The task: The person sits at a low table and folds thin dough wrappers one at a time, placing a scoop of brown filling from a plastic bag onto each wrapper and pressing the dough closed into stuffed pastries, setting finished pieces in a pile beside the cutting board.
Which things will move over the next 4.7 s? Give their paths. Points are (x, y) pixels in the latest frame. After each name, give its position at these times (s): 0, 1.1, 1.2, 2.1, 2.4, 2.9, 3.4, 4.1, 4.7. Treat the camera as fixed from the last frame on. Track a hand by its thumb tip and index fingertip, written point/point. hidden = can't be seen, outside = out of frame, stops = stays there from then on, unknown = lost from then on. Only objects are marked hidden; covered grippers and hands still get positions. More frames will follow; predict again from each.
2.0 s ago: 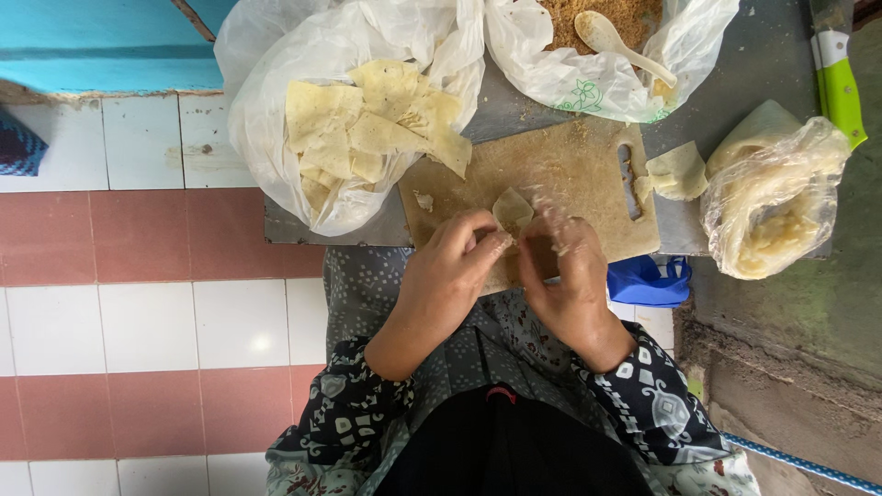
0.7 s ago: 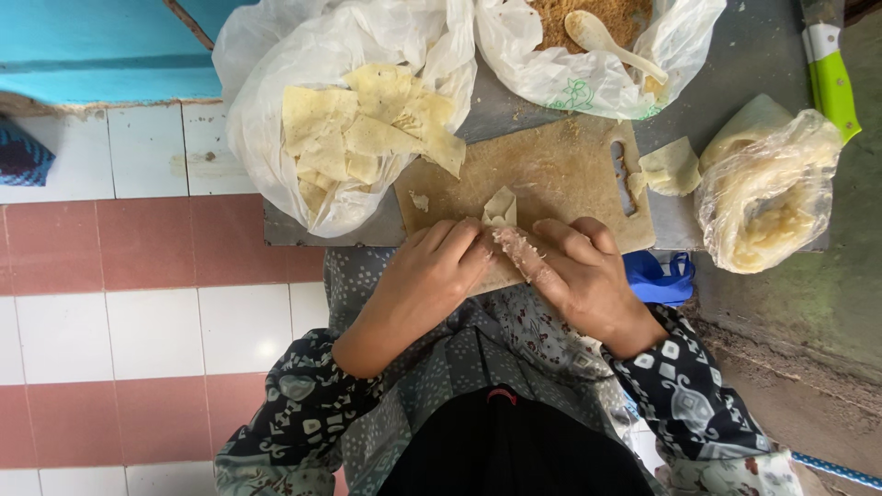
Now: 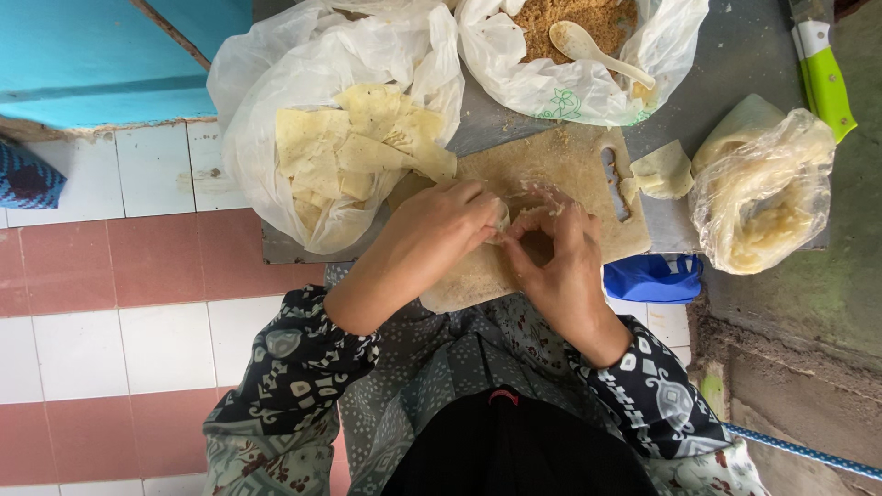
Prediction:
small rolled dough wrapper: (502, 220) (492, 217) (501, 222) (497, 210) (501, 206) (472, 173) hidden hidden hidden
triangular dough wrapper: hidden hidden hidden hidden hidden hidden hidden (413, 143) (467, 185)
left hand: (488, 233)/(481, 218) (481, 231)/(474, 218) (481, 230)/(473, 221) (470, 224)/(480, 206) (466, 226)/(479, 199) (321, 194)/(294, 154) (285, 192)/(268, 168) (384, 151)/(361, 105) (453, 178)/(467, 174)
right hand: (508, 241)/(540, 224) (505, 236)/(517, 204) (502, 238)/(512, 203) (506, 220)/(521, 168) (510, 218)/(519, 168) (484, 179)/(490, 113) outside (407, 88)/(424, 21) (525, 239)/(524, 199)

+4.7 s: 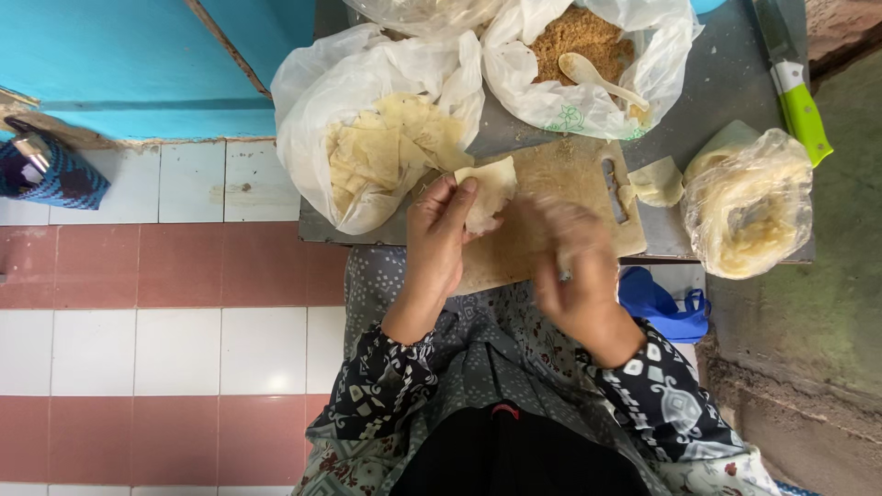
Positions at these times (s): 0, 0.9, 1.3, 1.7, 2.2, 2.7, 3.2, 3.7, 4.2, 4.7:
triangular dough wrapper: (487, 193) (518, 237) (522, 234) (527, 250) (549, 334) (514, 385) (484, 299) (522, 230) (509, 223) (434, 239)
ragged dough wrapper piece: hidden hidden hidden hidden hidden (569, 373) (671, 232) (580, 163) (588, 167) (496, 244)
left hand: (475, 185)/(487, 183) (485, 221)/(495, 207) (514, 246)/(510, 226) (511, 256)/(516, 241) (518, 317)/(510, 307) (483, 367)/(490, 356) (457, 281)/(459, 270) (505, 227)/(498, 220) (493, 223)/(476, 193) (425, 234)/(393, 202)
right hand: (538, 237)/(539, 194) (536, 226)/(547, 179) (533, 237)/(557, 184) (559, 245)/(570, 188) (569, 328)/(586, 269) (603, 383)/(617, 344) (676, 241)/(693, 230) (576, 242)/(597, 208) (562, 213)/(571, 180) (509, 245)/(507, 223)

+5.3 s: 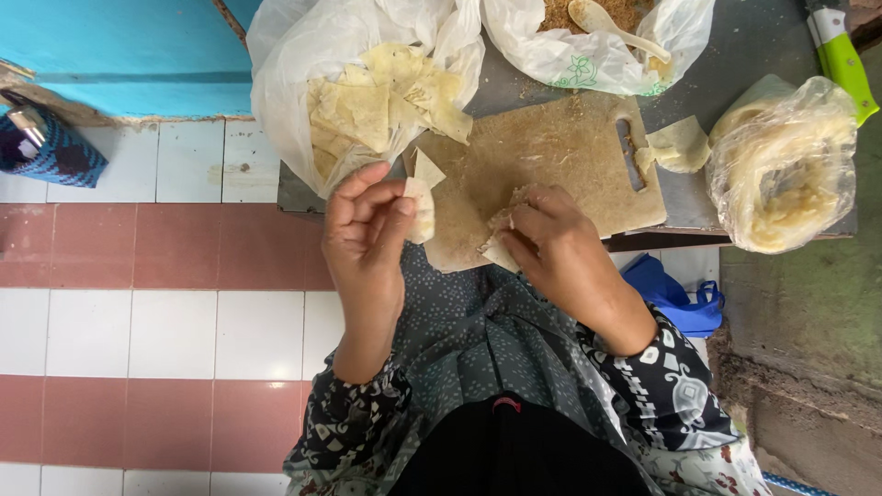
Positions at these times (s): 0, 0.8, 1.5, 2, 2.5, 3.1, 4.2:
triangular dough wrapper: (419, 209) (489, 160) (489, 160) (489, 160) (484, 148) (538, 185) (553, 196)
ragged dough wrapper piece: (502, 245) (589, 225) (501, 278) (501, 212) (483, 152) hidden hidden
left hand: (407, 204)/(383, 169) (487, 240)/(497, 215) (501, 283)/(505, 270) (489, 224)/(479, 218) (460, 160)/(443, 142) (498, 187)/(485, 174) (502, 228)/(516, 201)
right hand: (505, 239)/(501, 215) (606, 229)/(615, 220) (577, 269)/(583, 217) (522, 198)/(534, 146) (508, 151)/(523, 87) (587, 168)/(602, 117) (649, 186)/(647, 151)

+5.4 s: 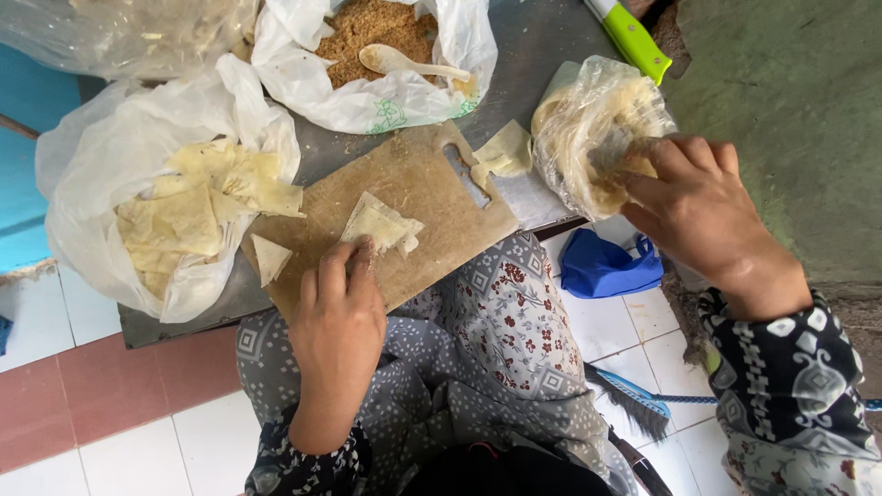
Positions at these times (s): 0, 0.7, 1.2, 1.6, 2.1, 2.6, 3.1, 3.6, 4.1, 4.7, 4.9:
triangular dough wrapper: (379, 225) (378, 223) (371, 220) (361, 213) (359, 214) (358, 201) (364, 204) (369, 203) (359, 206) stops
white plastic spoon: (405, 63) (405, 63) (405, 63) (405, 63) (405, 63) (412, 38) (432, 29) (425, 30) (416, 196) (389, 207) (399, 211)
left hand: (364, 277)/(363, 243) (368, 275)/(366, 240) (368, 274)/(362, 234) (369, 271)/(359, 229) (372, 271)/(362, 227) (359, 221)/(356, 218) (352, 213)/(339, 204) (356, 213)/(346, 211) (350, 218)/(339, 219) (344, 220)/(326, 204) (343, 218)/(325, 200)
right hand: (627, 214)/(616, 189) (639, 214)/(628, 184) (632, 230)/(611, 191) (422, 207)/(363, 189) (439, 220)/(368, 184) (459, 56)/(461, 13) (459, 25)/(449, 17) (466, 14)/(472, 7) (467, 184)/(462, 173) (447, 268)/(408, 243) (444, 246)/(429, 237)

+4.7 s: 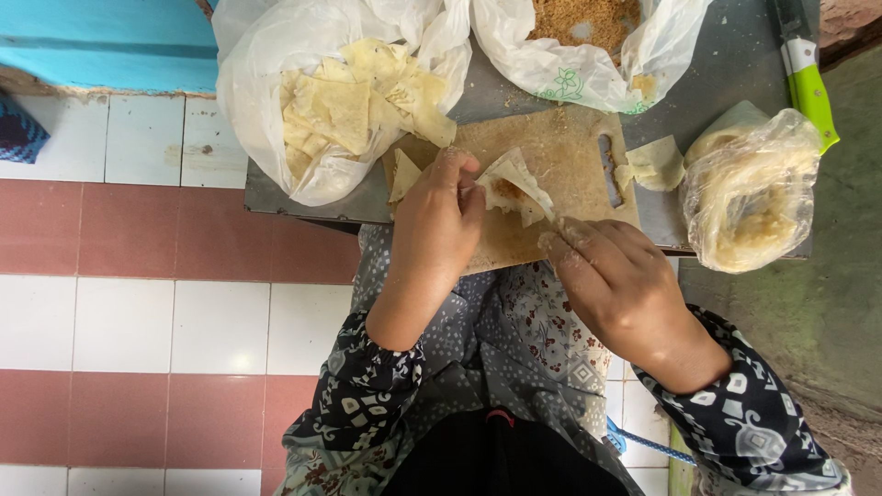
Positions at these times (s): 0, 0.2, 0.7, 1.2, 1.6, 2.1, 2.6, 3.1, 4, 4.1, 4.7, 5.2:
triangular dough wrapper: (514, 189) (512, 188) (513, 189) (506, 188) (505, 192) (501, 184) (492, 183) (493, 181) (492, 177) (495, 177) (491, 171) (498, 168)
white plastic spoon: (537, 196) (543, 202) (603, 45) stops
left hand: (476, 188)/(469, 168) (478, 185)/(473, 164) (495, 194)/(491, 169) (495, 200)/(490, 192) (495, 204)/(495, 185) (490, 199)/(489, 187) (476, 204)/(472, 193) (484, 189)/(481, 176) (489, 170)/(486, 161) (485, 192)/(487, 173) (484, 189)/(484, 158) (474, 186)/(490, 164)
right hand: (568, 270)/(551, 237) (572, 250)/(569, 239) (550, 187)/(566, 185) (524, 190)/(535, 167) (524, 229)/(520, 203) (508, 199)/(514, 189) (502, 207)/(502, 188) (502, 180)/(518, 175) (507, 186)/(509, 177) (506, 186)/(510, 176) (498, 187)/(513, 162) (505, 183)/(520, 151)

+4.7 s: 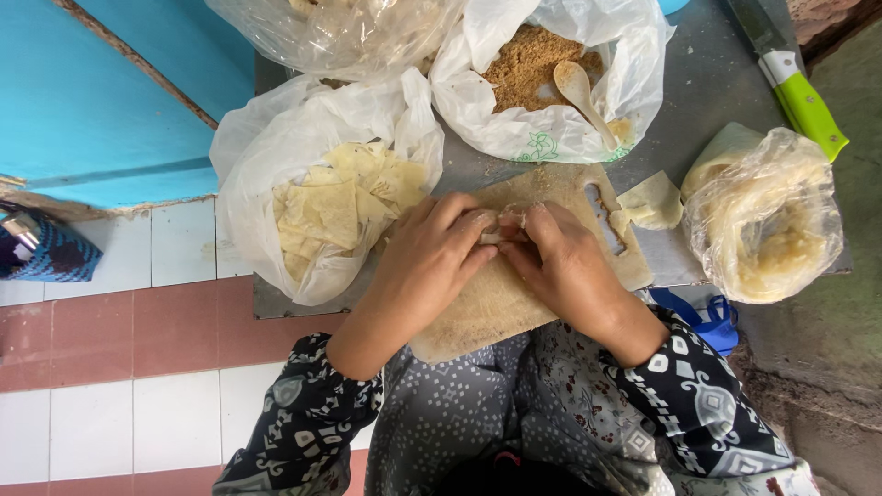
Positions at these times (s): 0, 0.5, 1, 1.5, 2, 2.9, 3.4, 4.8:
triangular dough wrapper: (492, 233) (499, 228) (496, 212) (475, 187) hidden hidden hidden hidden
thin pale dough wrapper: hidden hidden hidden hidden hidden (415, 158) (417, 165) (475, 161)
left hand: (488, 251)/(483, 221) (478, 250)/(490, 226) (489, 223)/(473, 153) (227, 161)/(168, 125) (242, 163)/(225, 141) (408, 181)/(412, 150) (390, 186)/(397, 165) (401, 187)/(396, 163)
right hand: (503, 247)/(512, 220) (509, 242)/(517, 209) (521, 234)/(522, 169) (488, 188)/(460, 122) unknown

